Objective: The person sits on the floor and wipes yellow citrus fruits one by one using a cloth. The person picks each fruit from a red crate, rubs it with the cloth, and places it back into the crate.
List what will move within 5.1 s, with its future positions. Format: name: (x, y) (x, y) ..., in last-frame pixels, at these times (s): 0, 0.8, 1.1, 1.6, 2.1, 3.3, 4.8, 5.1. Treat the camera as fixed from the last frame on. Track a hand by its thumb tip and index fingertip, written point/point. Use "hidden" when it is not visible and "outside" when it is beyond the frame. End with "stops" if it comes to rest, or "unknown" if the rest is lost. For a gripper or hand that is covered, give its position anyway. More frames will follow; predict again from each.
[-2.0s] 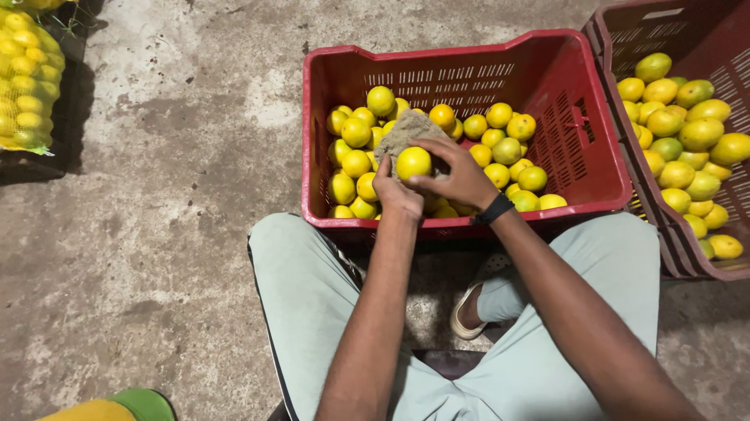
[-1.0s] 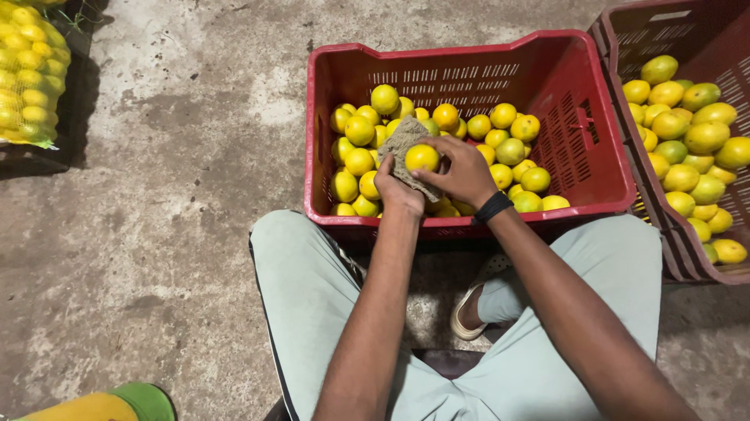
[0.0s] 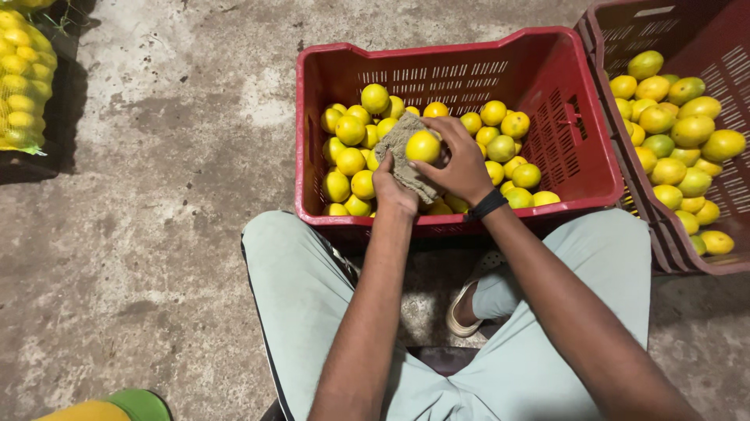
grey-beige cloth: (401, 150) (415, 157) (419, 168) (422, 177) (420, 164) (413, 150) (416, 146) (413, 158)
yellow citrus fruit: (423, 147) (678, 106) (704, 129) stops
yellow citrus fruit: (388, 127) (388, 127) (388, 127) (389, 122) (437, 168) (424, 167) (421, 165) (433, 146)
left hand: (388, 152)/(403, 142) (389, 153)/(409, 145) (397, 160)/(411, 153) (415, 166)/(418, 160) (408, 159)/(425, 152) (400, 152)/(418, 145) stops
right hand: (413, 166)/(424, 124) (601, 81)/(577, 57) (446, 103)/(441, 86) (391, 139)/(381, 113) (434, 179)/(437, 149) (429, 168)/(431, 143) (419, 175)/(423, 151) (426, 164)/(435, 129)

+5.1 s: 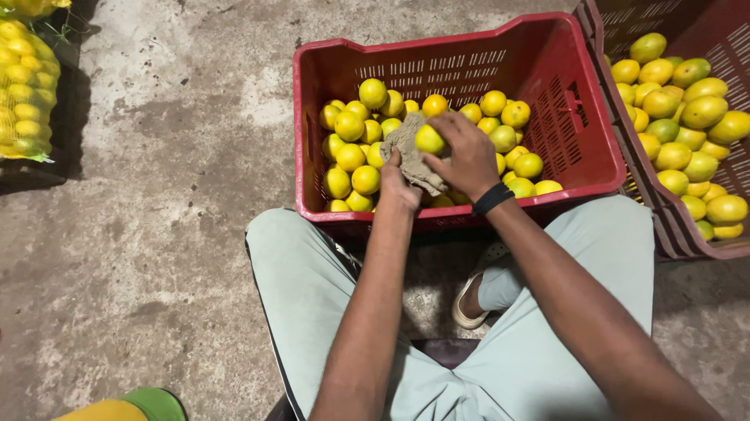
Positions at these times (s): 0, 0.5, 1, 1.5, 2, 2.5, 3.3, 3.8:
yellow citrus fruit: (430, 139) (424, 151) (419, 166) (419, 156) (436, 139) (423, 152) (416, 168) (418, 153)
left hand: (393, 145)/(416, 137) (393, 148)/(413, 147) (391, 147)/(412, 143) (392, 148)/(419, 144) (393, 145)/(413, 137) (392, 151)/(413, 156) (393, 149)/(416, 148) (393, 149)/(413, 142)
right hand: (424, 157)/(432, 122) (420, 170)/(421, 134) (417, 188)/(408, 148) (415, 174)/(411, 136) (427, 155)/(435, 119) (418, 172)/(418, 135) (415, 186)/(411, 148) (415, 168)/(420, 133)

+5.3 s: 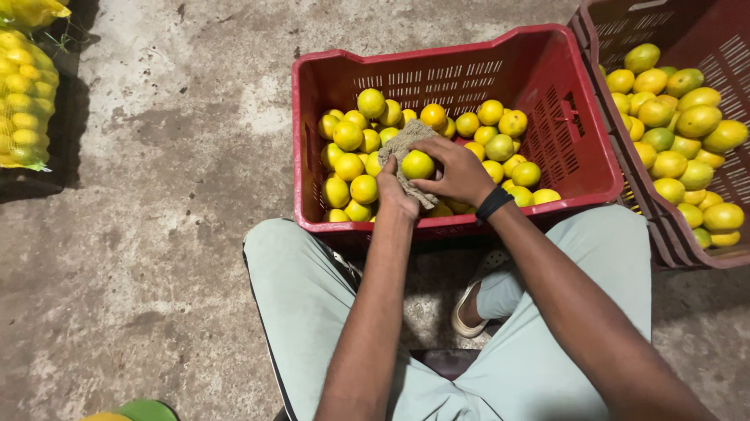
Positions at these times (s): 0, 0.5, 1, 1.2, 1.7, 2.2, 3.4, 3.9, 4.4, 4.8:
yellow citrus fruit: (418, 166) (426, 153) (417, 167) (421, 166) (431, 148) (417, 169) (414, 168) (416, 162) (419, 161) (432, 150)
left hand: (390, 154)/(411, 146) (390, 158)/(410, 150) (392, 161)/(402, 164) (392, 157)/(411, 151) (393, 153)/(412, 145) (392, 157)/(411, 149) (387, 163)/(408, 152) (388, 163)/(409, 159) (388, 160)/(405, 157) (390, 161)/(407, 153)
right hand: (412, 184)/(410, 148) (418, 173)/(424, 134) (419, 180)/(417, 147) (415, 185)/(418, 149) (424, 165)/(431, 129) (417, 190)/(410, 156) (416, 189)/(414, 150) (416, 184)/(416, 147) (414, 183)/(420, 144) (421, 171)/(431, 133)

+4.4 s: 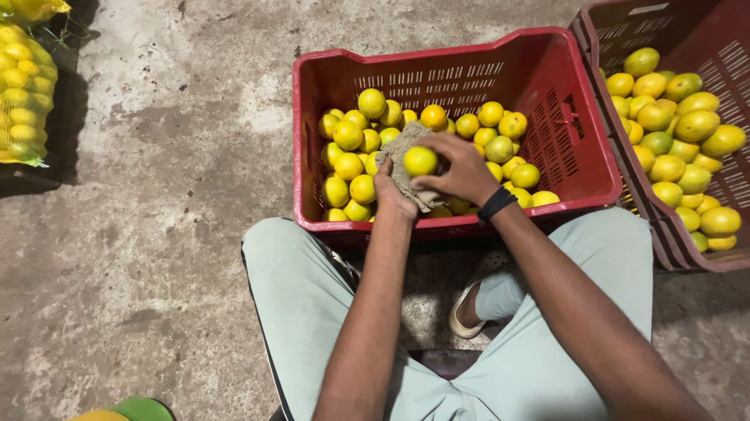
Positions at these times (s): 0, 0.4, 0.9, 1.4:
yellow citrus fruit: (420, 161) (433, 150) (423, 155) (413, 172)
right hand: (415, 184)/(421, 144) (422, 171)/(431, 134) (420, 178)/(417, 137) (416, 191)/(409, 159)

